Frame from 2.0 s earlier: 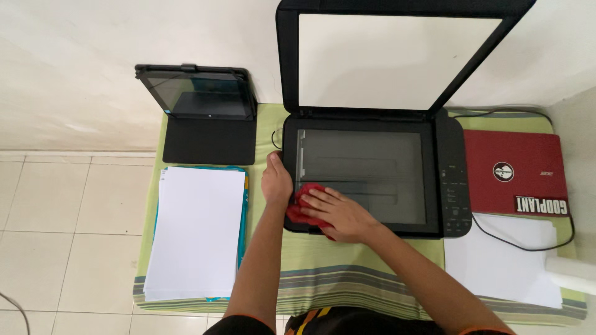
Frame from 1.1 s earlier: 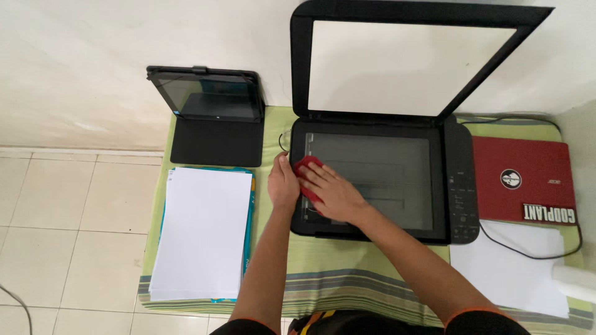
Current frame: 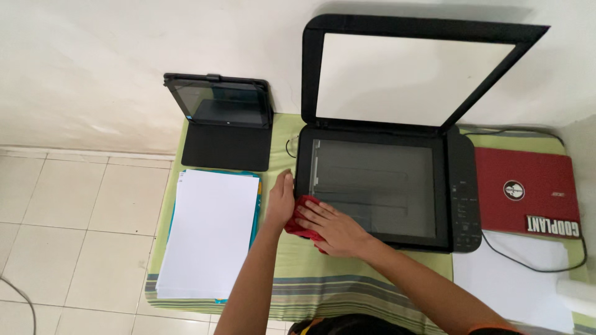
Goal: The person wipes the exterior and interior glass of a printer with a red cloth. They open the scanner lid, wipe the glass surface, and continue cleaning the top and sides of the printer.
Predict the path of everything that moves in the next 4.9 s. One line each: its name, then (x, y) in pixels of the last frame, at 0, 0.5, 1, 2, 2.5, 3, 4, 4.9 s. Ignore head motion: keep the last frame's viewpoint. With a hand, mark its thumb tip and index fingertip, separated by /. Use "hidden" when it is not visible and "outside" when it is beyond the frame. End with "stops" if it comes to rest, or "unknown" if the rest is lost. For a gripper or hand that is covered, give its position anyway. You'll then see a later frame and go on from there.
red cloth: (306, 219) (301, 148) (306, 226) (336, 233) (335, 230) (330, 231) (310, 218) (361, 199)
left hand: (287, 175)/(288, 168) (295, 191)/(272, 172) (303, 205)/(279, 179) (318, 246)/(285, 194) (318, 241)/(284, 195) (314, 242)/(284, 196) (310, 244)/(285, 195) (320, 245)/(285, 196)
right hand: (312, 238)/(298, 215) (305, 168)/(300, 143) (322, 242)/(299, 228) (355, 251)/(330, 233) (347, 253)/(328, 230) (342, 252)/(323, 230) (307, 242)/(305, 215) (344, 208)/(363, 188)

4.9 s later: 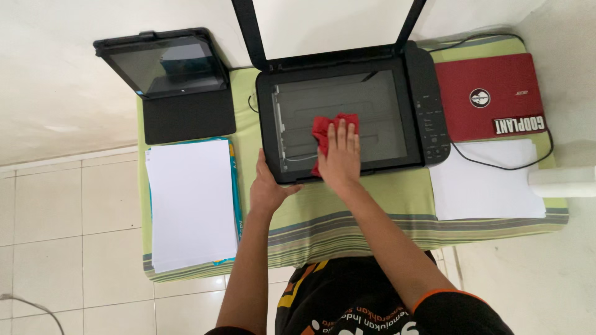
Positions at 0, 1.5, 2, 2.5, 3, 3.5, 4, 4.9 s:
red cloth: (334, 135) (302, 105) (387, 97) (313, 89) (389, 72) (326, 85) (345, 87) (284, 87)
left hand: (302, 188)/(257, 149) (266, 119)/(261, 114) (267, 118)/(261, 113) (267, 119)/(258, 107) (271, 112)/(258, 107) (266, 95)/(255, 88) stops
right hand: (319, 148)/(334, 124) (302, 130)/(300, 99) (380, 112)/(387, 85) (304, 106)/(309, 77) (379, 87)/(391, 58) (315, 101)/(327, 75) (346, 102)/(342, 79) (282, 110)/(278, 82)

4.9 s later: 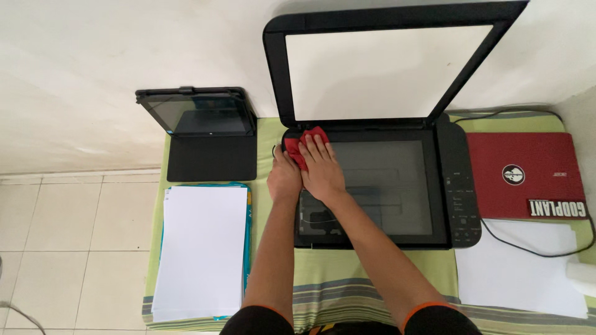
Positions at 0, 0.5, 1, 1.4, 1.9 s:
red cloth: (305, 147) (391, 148) (416, 192) (417, 157) (408, 202)
left hand: (288, 153)/(279, 145) (291, 151)/(277, 144) (303, 154)/(273, 142) (339, 167)/(317, 139) (376, 211)/(361, 177)
right hand: (301, 169)/(301, 141) (385, 165)/(391, 137) (406, 204)/(423, 180) (408, 168)/(424, 142) (399, 218)/(415, 192)

